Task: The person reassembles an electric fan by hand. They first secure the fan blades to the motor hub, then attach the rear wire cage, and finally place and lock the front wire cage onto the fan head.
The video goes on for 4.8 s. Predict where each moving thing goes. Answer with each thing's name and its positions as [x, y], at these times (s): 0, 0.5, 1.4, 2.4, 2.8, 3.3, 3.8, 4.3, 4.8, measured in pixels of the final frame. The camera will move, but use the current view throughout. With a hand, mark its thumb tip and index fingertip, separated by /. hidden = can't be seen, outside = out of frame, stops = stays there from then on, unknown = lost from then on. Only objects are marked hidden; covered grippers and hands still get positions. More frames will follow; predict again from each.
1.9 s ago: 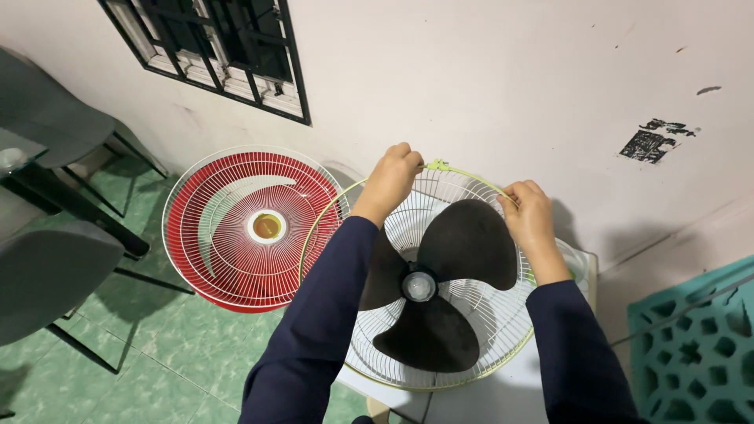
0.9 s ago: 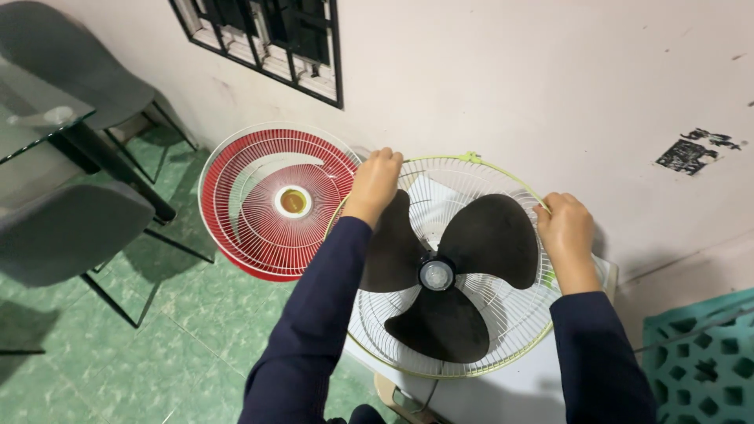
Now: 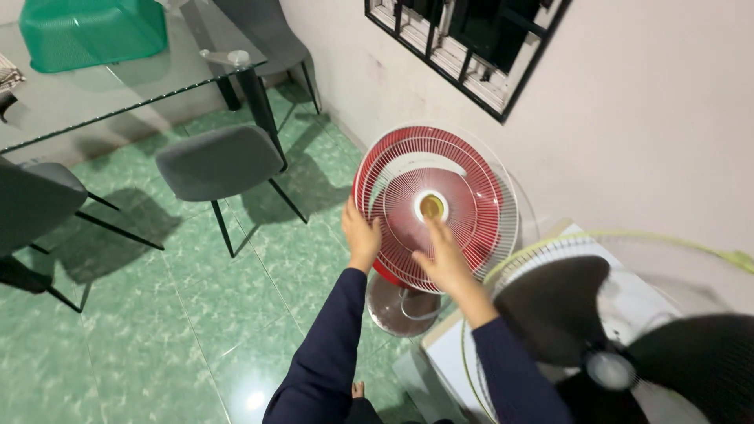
white wire front fan cage with green badge: [435, 207] [431, 205] [489, 162] [615, 329] [597, 339] [597, 339] [604, 342] stops
left hand: [376, 220]/[349, 198] [367, 236]/[360, 209] [369, 193]/[404, 191] [442, 296]/[436, 277] [442, 308]/[436, 291] [446, 311]/[437, 294] [449, 314]/[439, 293] [458, 305]/[445, 287] [467, 305]/[450, 286]
right hand: [413, 254]/[428, 213] [394, 270]/[386, 247] [540, 289]/[556, 266] outside outside outside outside outside outside

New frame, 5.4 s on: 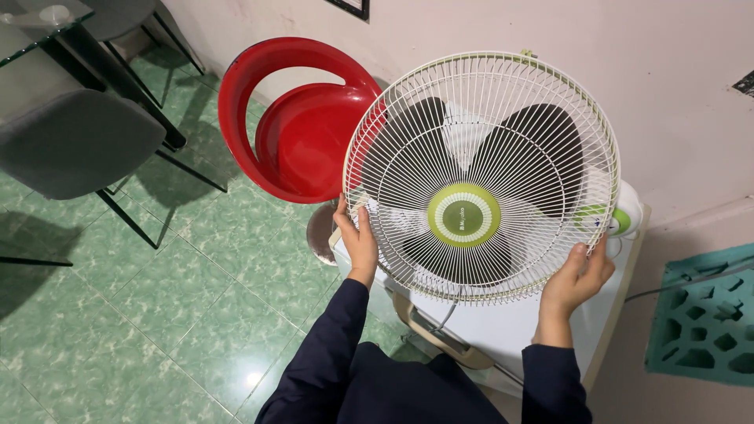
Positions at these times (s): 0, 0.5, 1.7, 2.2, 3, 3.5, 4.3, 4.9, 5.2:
white wire front fan cage with green badge: [475, 191] [473, 190] [474, 197] [467, 199] stops
thin lime green fan cage locking ring: [479, 177] [479, 177] [479, 177] [479, 177] [479, 177] [479, 177] [479, 177] [469, 190] [466, 191]
left hand: [361, 208]/[344, 196] [362, 209]/[344, 196] [340, 181]/[351, 183] [336, 179]/[352, 175] [367, 191]/[340, 163] [369, 190]/[341, 162] [360, 219]/[340, 210] [478, 280]/[482, 224] [484, 277]/[485, 216]
right hand: [581, 246]/[602, 231] [571, 250]/[595, 236] [602, 243]/[588, 225] [593, 229]/[585, 228] [606, 209]/[600, 201] [606, 201]/[597, 197] [533, 90]/[538, 68] [529, 71]/[529, 67] [509, 60]/[514, 75]

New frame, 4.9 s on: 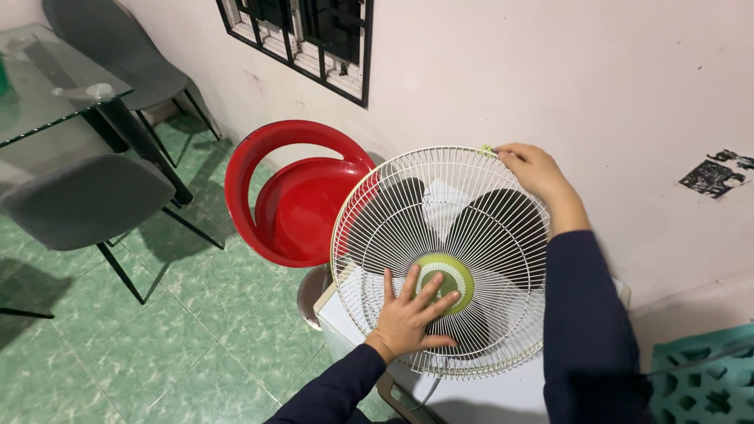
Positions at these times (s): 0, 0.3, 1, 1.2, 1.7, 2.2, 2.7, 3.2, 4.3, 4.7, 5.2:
white wire front fan cage with green badge: [444, 269] [442, 270] [443, 274] [440, 273] [441, 280] [439, 278] [441, 276] [448, 281] [448, 277] [448, 280] [451, 285]
left hand: [456, 349]/[459, 292] [460, 346]/[461, 284] [479, 161]/[471, 148] [480, 161]/[475, 151] [487, 158]/[474, 162] [499, 163]/[481, 164] [500, 159]/[483, 160] [369, 224]/[363, 197] [360, 231]/[351, 208] [362, 233]/[355, 209] [366, 237]/[358, 210]
right hand: [500, 157]/[501, 154] [484, 147]/[490, 159] [486, 146]/[499, 165] [488, 146]/[499, 164] [517, 162]/[530, 152] [513, 222]/[543, 190] [511, 222]/[540, 186] [509, 220]/[535, 178] [575, 297]/[549, 290] [581, 288]/[557, 280] [580, 282]/[570, 273]

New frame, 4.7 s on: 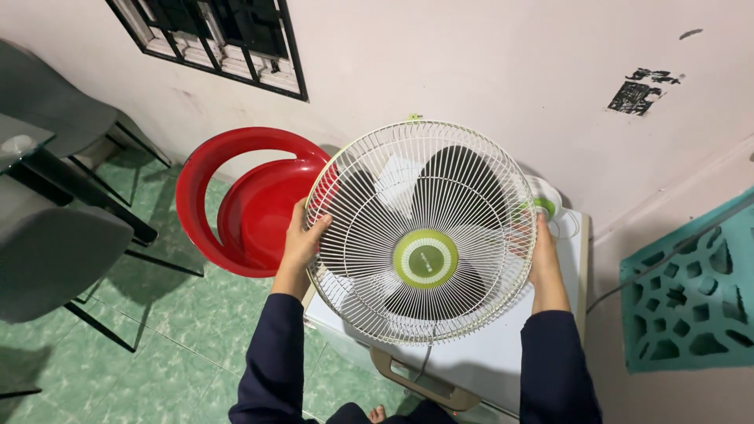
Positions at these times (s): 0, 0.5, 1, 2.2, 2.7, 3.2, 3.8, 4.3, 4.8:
left hand: [329, 217]/[317, 196] [334, 219]/[321, 196] [348, 203]/[324, 179] [436, 123]/[424, 132] [439, 121]/[426, 127] [440, 120]/[427, 131] [439, 115]/[424, 132] [439, 117]/[423, 123] [437, 119]/[423, 133]
right hand: [543, 217]/[521, 216] [541, 212]/[531, 207] [539, 174]/[524, 174] [489, 193]/[475, 162] [417, 190]/[451, 143] [415, 181]/[449, 136] stops

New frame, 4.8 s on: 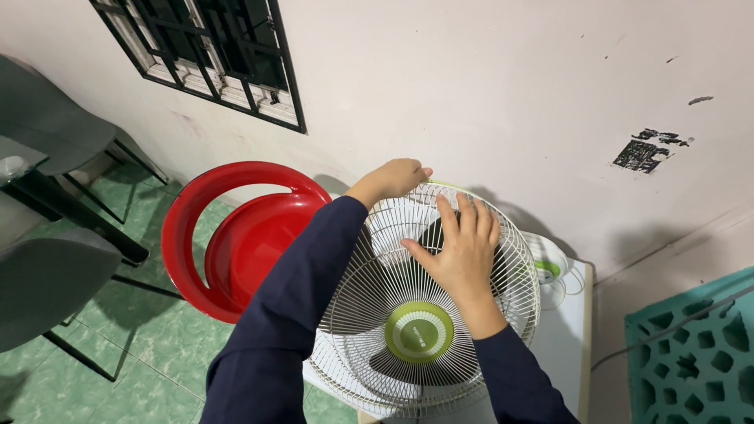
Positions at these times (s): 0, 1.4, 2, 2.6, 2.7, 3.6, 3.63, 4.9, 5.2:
white wire front fan cage with green badge: [419, 312] [411, 308] [413, 305] [410, 295] [410, 293] [410, 284] [410, 283] [414, 269] [415, 268]
thin lime green fan cage locking ring: [416, 292] [408, 292] [410, 289] [409, 280] [410, 278] [412, 270] [412, 268] [419, 255] [419, 254]
left hand: [429, 169]/[415, 181] [314, 225]/[317, 226] [320, 275]/[300, 252] [308, 298]/[291, 291] [308, 293]/[293, 287] [295, 295]/[300, 303] [295, 295]/[300, 302] [351, 363]/[348, 357] [353, 364]/[351, 363]
right hand: [402, 242]/[442, 201] [457, 255]/[491, 202] [469, 239]/[504, 208] [503, 260]/[523, 245] [503, 259]/[524, 245] [509, 304]/[525, 269] [510, 305]/[526, 270] [481, 375]/[486, 357] [481, 375]/[489, 360]

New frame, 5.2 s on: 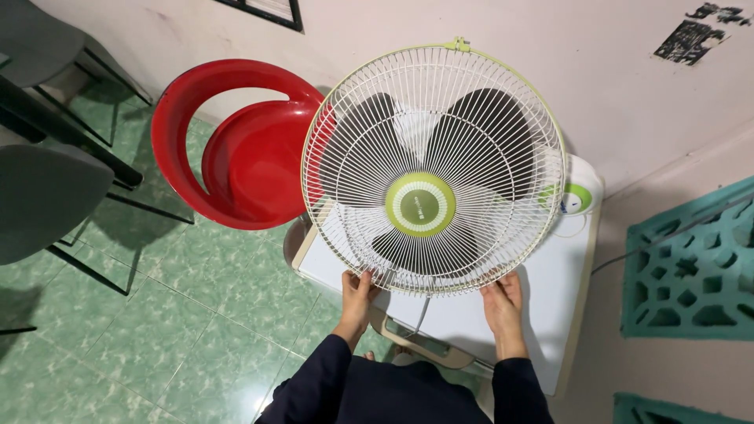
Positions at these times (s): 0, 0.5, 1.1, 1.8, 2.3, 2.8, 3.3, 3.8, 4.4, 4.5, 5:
white wire front fan cage with green badge: [429, 181] [433, 169] [429, 182] [423, 187] [423, 184] [428, 191] [426, 192] [429, 195] [437, 187] [442, 185] [448, 185]
thin lime green fan cage locking ring: [434, 167] [439, 154] [432, 171] [428, 176] [429, 175] [432, 180] [430, 181] [433, 184] [442, 175] [445, 173] [452, 174]
left hand: [366, 272]/[363, 272] [366, 266]/[365, 263] [321, 233]/[327, 226] [324, 235]/[327, 227] [323, 232]/[329, 225] [308, 214]/[337, 203] [306, 216]/[337, 206] [315, 237]/[342, 227] [342, 256]/[347, 253] [343, 257]/[349, 254] [364, 271]/[353, 253]
right hand: [489, 281]/[498, 267] [498, 277]/[507, 265] [548, 241]/[538, 230] [543, 239]/[542, 231] [562, 215]/[546, 211] [573, 205]/[556, 201] [573, 209]/[554, 204] [569, 215]/[537, 207] [543, 255]/[530, 233] [537, 260]/[525, 239] [486, 289]/[493, 271]

